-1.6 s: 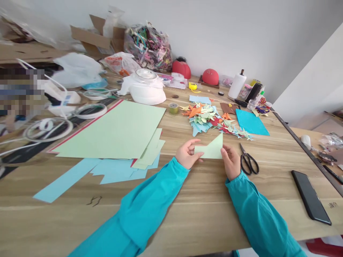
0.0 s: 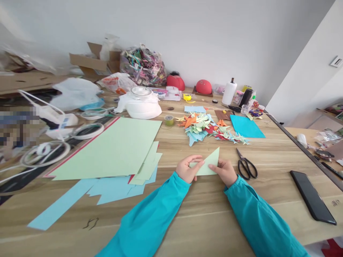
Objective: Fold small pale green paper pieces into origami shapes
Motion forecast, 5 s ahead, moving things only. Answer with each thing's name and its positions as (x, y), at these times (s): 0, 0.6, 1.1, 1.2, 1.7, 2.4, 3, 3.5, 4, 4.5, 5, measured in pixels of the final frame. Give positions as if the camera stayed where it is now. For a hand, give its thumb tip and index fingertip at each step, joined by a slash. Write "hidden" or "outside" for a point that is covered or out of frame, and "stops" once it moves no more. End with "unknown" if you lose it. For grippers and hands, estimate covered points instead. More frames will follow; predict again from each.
small pale green folded paper: (208, 164) (210, 157) (212, 156) (210, 158) (208, 160) (205, 158) (202, 162) (203, 162) (201, 159) (196, 154) (195, 153)
left hand: (205, 161)/(202, 157) (204, 158)/(204, 160) (204, 163)/(207, 161) (203, 162)/(206, 160) (202, 158)/(200, 158) (201, 159)/(201, 153) (199, 156)/(197, 157) (206, 161)/(208, 161) (204, 158)/(204, 159) (197, 152)/(198, 154) (195, 151)/(195, 157)
right hand: (209, 167)/(207, 163) (212, 161)/(211, 163) (216, 157)/(219, 149) (218, 155)/(220, 148) (215, 160)/(212, 163) (217, 158)/(220, 169) (210, 164)/(212, 174) (211, 162)/(208, 167) (220, 155)/(218, 164) (245, 160)/(245, 155) (243, 166)/(241, 156)

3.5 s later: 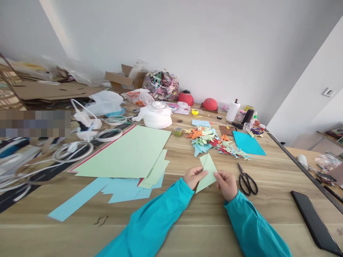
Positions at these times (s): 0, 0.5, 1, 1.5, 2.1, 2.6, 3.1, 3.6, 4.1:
small pale green folded paper: (207, 172) (205, 169) (201, 165) (200, 164) (200, 162) (197, 161) (199, 162) (204, 164) (201, 170)
black-handled scissors: (246, 180) (246, 180) (243, 175) (241, 175) (232, 176) (219, 182) (217, 190) (222, 187) (223, 189)
left hand: (210, 171)/(211, 172) (208, 168)/(208, 170) (202, 162)/(202, 165) (201, 161)/(200, 167) (200, 160)/(198, 166) (199, 159)/(196, 164) (200, 160)/(199, 165) (209, 173)/(207, 168) (210, 172)/(209, 173)
right hand: (214, 173)/(211, 178) (223, 167)/(221, 176) (246, 175)/(246, 170) (244, 181)/(242, 171) (238, 171)/(228, 168) (220, 175)/(211, 173) (217, 176)/(201, 183) (224, 174)/(207, 177) (224, 175)/(206, 180)

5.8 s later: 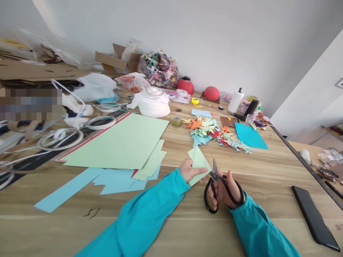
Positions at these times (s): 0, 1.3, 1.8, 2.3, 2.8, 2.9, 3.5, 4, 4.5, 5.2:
small pale green folded paper: (199, 164) (201, 166) (201, 166) (202, 168) (206, 169) (204, 170) (201, 171) (202, 174) stops
black-handled scissors: (221, 184) (220, 184) (221, 184) (222, 185) (229, 183) stops
left hand: (210, 170)/(207, 170) (210, 169)/(211, 169) (209, 168)/(211, 168) (210, 170)/(213, 169) (202, 164)/(209, 168) (204, 165)/(209, 169) (207, 166)/(210, 167) (208, 169)/(212, 168) (206, 164)/(208, 166) (205, 164)/(207, 166)
right hand: (228, 169)/(206, 169) (227, 168)/(206, 168) (229, 167)/(208, 166) (226, 168)/(207, 168) (234, 164)/(212, 169) (233, 165)/(210, 172) stops

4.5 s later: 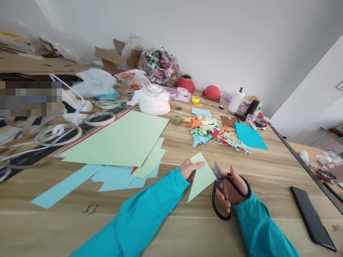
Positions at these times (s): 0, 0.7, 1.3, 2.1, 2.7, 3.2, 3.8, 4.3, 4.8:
small pale green folded paper: (202, 174) (201, 174) (202, 176) (203, 177) (202, 175) (205, 171) (205, 165) (213, 167) (213, 165)
black-handled scissors: (225, 185) (226, 183) (227, 186) (225, 185) (227, 183) (230, 178) (228, 180) (226, 178) (228, 175)
left hand: (206, 163)/(208, 165) (205, 163)/(207, 165) (206, 165)/(208, 168) (207, 166)/(208, 169) (205, 162)/(204, 165) (205, 161)/(208, 161) (205, 160)/(204, 160) (210, 177)/(222, 176) (208, 165)/(201, 152)
right hand: (230, 165)/(208, 168) (231, 164)/(209, 167) (230, 165)/(208, 174) (228, 166)/(208, 172) (233, 163)/(212, 166) (231, 164)/(215, 166) (227, 170)/(216, 170) (218, 179)/(214, 170) (218, 176)/(220, 163)

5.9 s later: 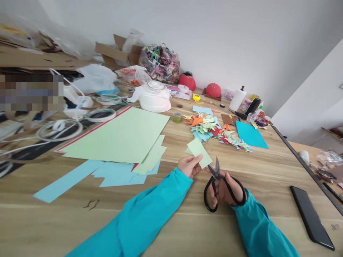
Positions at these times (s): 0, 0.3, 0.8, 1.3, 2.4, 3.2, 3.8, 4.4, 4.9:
small pale green folded paper: (199, 152) (200, 153) (200, 151) (193, 157) (196, 159) (192, 157) (196, 161) (195, 160) (193, 158)
left hand: (204, 155)/(203, 157) (205, 157)/(201, 164) (200, 154)/(195, 166) (207, 159)/(208, 160) (210, 163)/(212, 166) (209, 162)/(210, 167) (212, 166)/(215, 168) (209, 166)/(215, 167) (208, 164)/(208, 170)
right hand: (226, 172)/(206, 168) (226, 172)/(209, 164) (228, 166)/(212, 161) (225, 171)/(209, 165) (230, 166)/(210, 165) (233, 164)/(210, 166) (231, 166)/(208, 167) (234, 164)/(209, 165) (233, 164)/(210, 166)

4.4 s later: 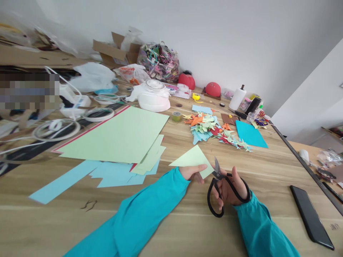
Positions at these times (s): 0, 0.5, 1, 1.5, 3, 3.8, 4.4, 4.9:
small pale green folded paper: (195, 160) (192, 158) (197, 162) (200, 161) stops
left hand: (209, 166)/(214, 167) (208, 164)/(207, 171) (211, 170)/(216, 169) (207, 162)/(206, 170) stops

